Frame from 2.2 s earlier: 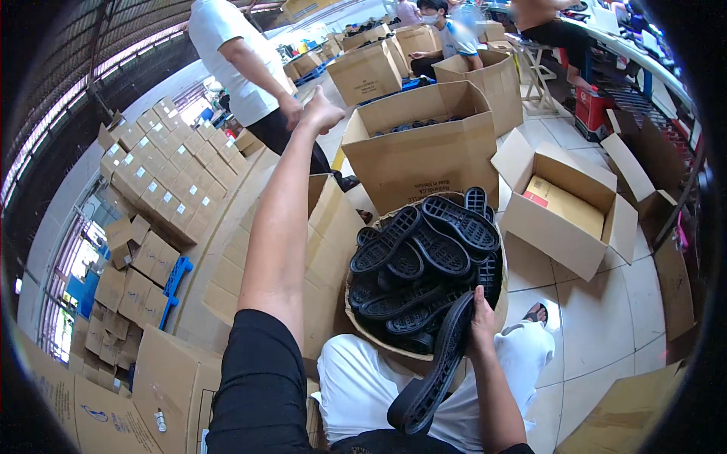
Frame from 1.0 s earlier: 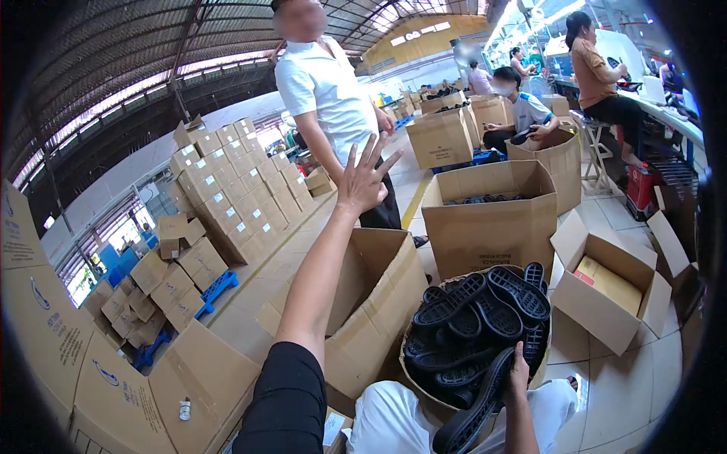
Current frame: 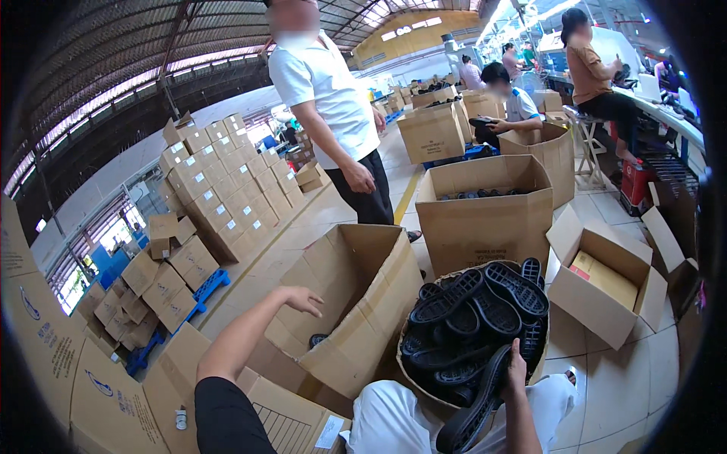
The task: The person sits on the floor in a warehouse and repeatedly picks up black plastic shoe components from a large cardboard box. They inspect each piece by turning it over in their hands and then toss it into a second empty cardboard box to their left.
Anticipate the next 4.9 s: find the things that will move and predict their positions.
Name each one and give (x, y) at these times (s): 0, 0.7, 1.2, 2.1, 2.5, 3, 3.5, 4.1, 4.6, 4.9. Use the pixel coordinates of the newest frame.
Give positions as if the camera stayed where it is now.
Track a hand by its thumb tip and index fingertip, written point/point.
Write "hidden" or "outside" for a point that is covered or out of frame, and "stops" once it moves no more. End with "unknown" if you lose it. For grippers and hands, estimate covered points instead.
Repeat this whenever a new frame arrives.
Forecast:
black shoe sole: (480, 400) (477, 400) (489, 403) (491, 402) (485, 398) (507, 400) (502, 401) stops
left hand: (320, 319)/(321, 302) (303, 332)/(304, 313) (318, 359)/(311, 358) (333, 376)/(324, 373) (333, 371)/(335, 358) (322, 377)/(321, 378) (322, 378)/(314, 381) (328, 373)/(320, 374) stops
right hand: (518, 341)/(501, 350) (513, 340)/(493, 354) (524, 342)/(504, 356) (525, 342)/(507, 355) (525, 340)/(505, 352) (537, 344)/(513, 361) (527, 340)/(508, 359) stops

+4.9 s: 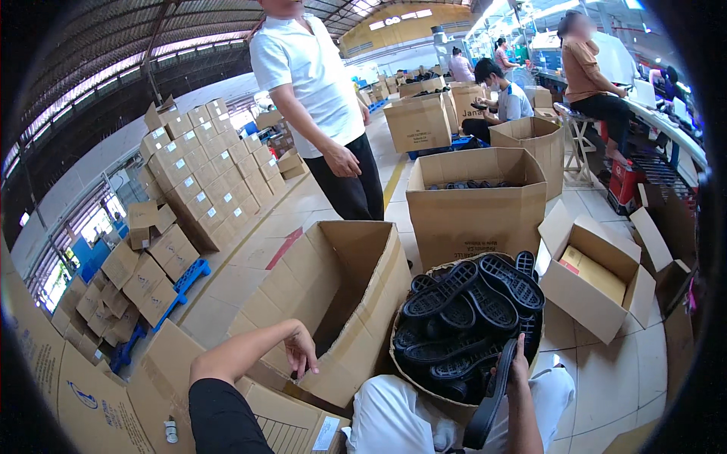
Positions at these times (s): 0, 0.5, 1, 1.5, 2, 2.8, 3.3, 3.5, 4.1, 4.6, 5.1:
black shoe sole: (495, 394) (497, 392) (498, 394) (498, 394) (500, 393) (530, 373) (532, 365) (519, 363) (527, 362) stops
left hand: (318, 373)/(306, 375) (317, 373)/(307, 373) (317, 373)/(306, 373) (316, 373)/(308, 373) (318, 374)/(306, 375) (329, 361)/(322, 362) (329, 366)/(322, 365) (321, 373)/(311, 375) (156, 223)/(144, 226) (309, 214)/(297, 181) (328, 357)/(325, 335)
right hand: (525, 335)/(504, 354) (525, 333)/(505, 354) (526, 334)/(506, 353) (527, 335)/(507, 354) (529, 334)/(507, 352) (536, 324)/(517, 343) (520, 320)/(502, 341) (510, 325)/(491, 345) stops

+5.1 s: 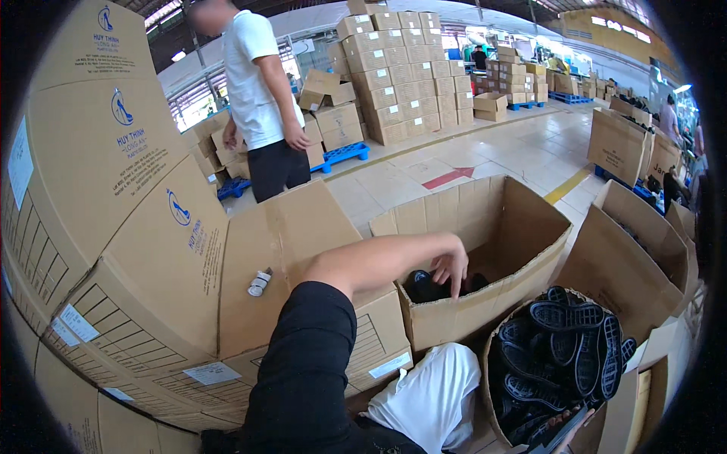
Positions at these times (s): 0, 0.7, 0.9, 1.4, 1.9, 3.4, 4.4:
black shoe sole: (566, 431) (537, 410) (537, 399) (520, 396) (536, 347) hidden hidden
black shoe sole: (587, 361) (587, 361) (587, 361) (587, 361) (587, 361) (598, 357) (557, 337)
left hand: (454, 300)/(459, 277) (480, 421)/(550, 380) (465, 425)/(518, 400) (464, 421)/(514, 393) (571, 315)/(560, 333) (550, 306)/(551, 300) (559, 348)/(576, 317)
right hand: (582, 390)/(556, 394) (612, 392)/(590, 381) (599, 390)/(582, 374) (577, 381)/(567, 363) (552, 373)/(537, 367) (601, 374)/(611, 369) (582, 354)/(578, 349)

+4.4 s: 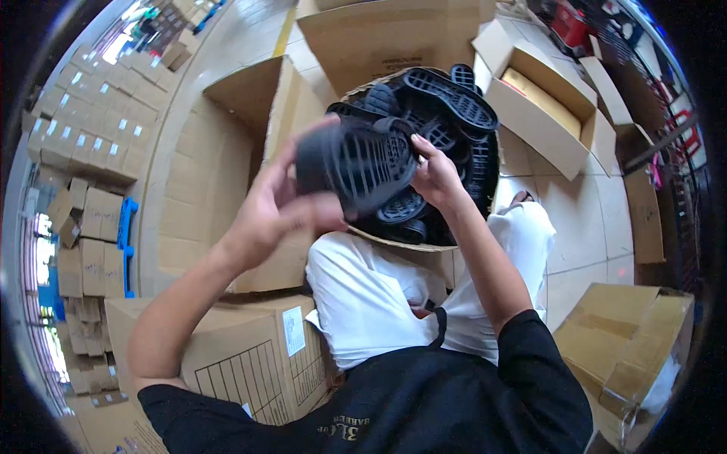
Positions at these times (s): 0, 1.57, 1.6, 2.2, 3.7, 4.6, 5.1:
black shoe sole: (450, 96) (451, 105) (452, 112) (389, 186) hidden hidden hidden
black shoe sole: hidden hidden hidden hidden (470, 101) (387, 160) (316, 129)
left hand: (332, 210)/(335, 137) (285, 200)/(276, 160) (290, 203)/(283, 159) (338, 285)/(367, 203) (259, 187)/(247, 151) (330, 266)/(353, 168) (205, 101)/(279, 122)
right hand: (417, 134)/(407, 134) (484, 96)/(491, 85) (483, 93)/(489, 78) (433, 119)/(428, 108) (490, 119)/(496, 117) (462, 107)/(453, 93) (413, 134)/(397, 141)

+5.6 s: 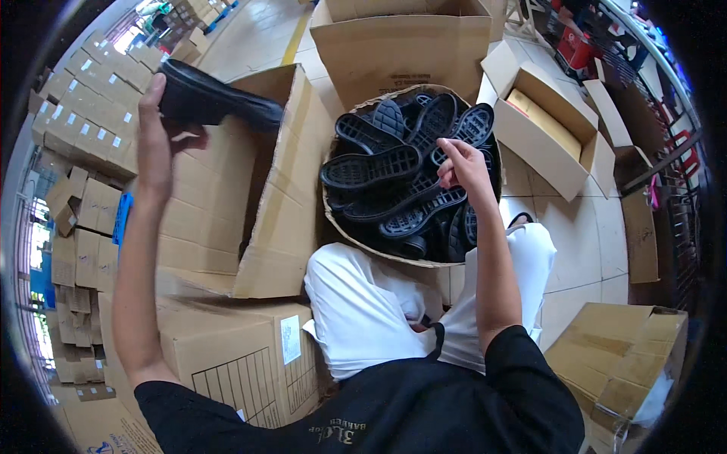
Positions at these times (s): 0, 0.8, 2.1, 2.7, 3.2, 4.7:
black shoe sole: (370, 168) (375, 192) (439, 238) (393, 236) (272, 189) hidden
black shoe sole: (389, 202) (389, 202) (389, 202) (389, 202) (389, 202) (435, 244)
left hand: (153, 79)/(194, 92) (314, 219)/(303, 178) (431, 323)/(421, 276) (372, 265)/(366, 220) (201, 254)/(235, 215) (442, 225)/(434, 208)
right hand: (443, 142)/(437, 148) (437, 169)/(437, 153) (473, 181)/(462, 165) (435, 203)/(422, 201) (446, 191)/(437, 191) (468, 191)/(462, 175)

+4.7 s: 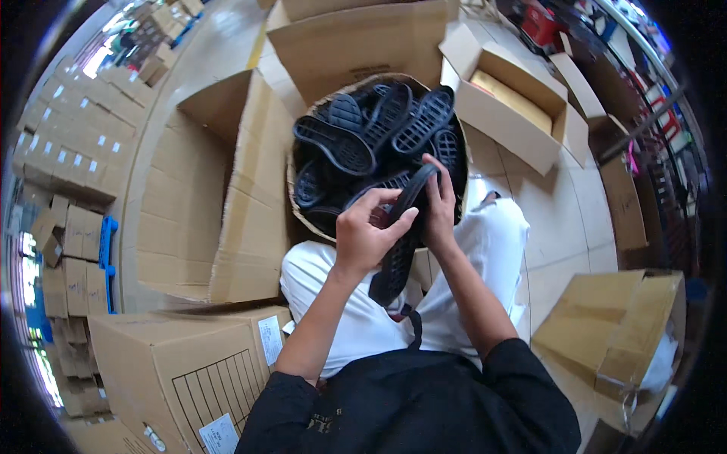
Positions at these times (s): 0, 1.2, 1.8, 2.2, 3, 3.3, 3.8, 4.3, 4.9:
black shoe sole: (403, 233) (163, 176) hidden hidden hidden hidden hidden hidden hidden
black shoe sole: (386, 185) (386, 185) (378, 193) (398, 225) (412, 212) (344, 192) (331, 193) (329, 193) (196, 176)
left hand: (407, 212)/(397, 195) (151, 245)/(178, 191) (359, 208)/(350, 191) (414, 203)/(389, 165) (393, 278)/(386, 204) (261, 192)/(317, 182) (248, 195)/(310, 186) (247, 196)/(301, 183) (149, 245)/(177, 193)
right hand: (433, 174)/(425, 159) (436, 169)/(416, 171) (396, 190)/(397, 176) (420, 177)/(406, 167) (441, 167)/(434, 156) (419, 175)/(409, 184) (414, 173)/(404, 184) (413, 173)/(404, 181) (423, 169)/(410, 173)

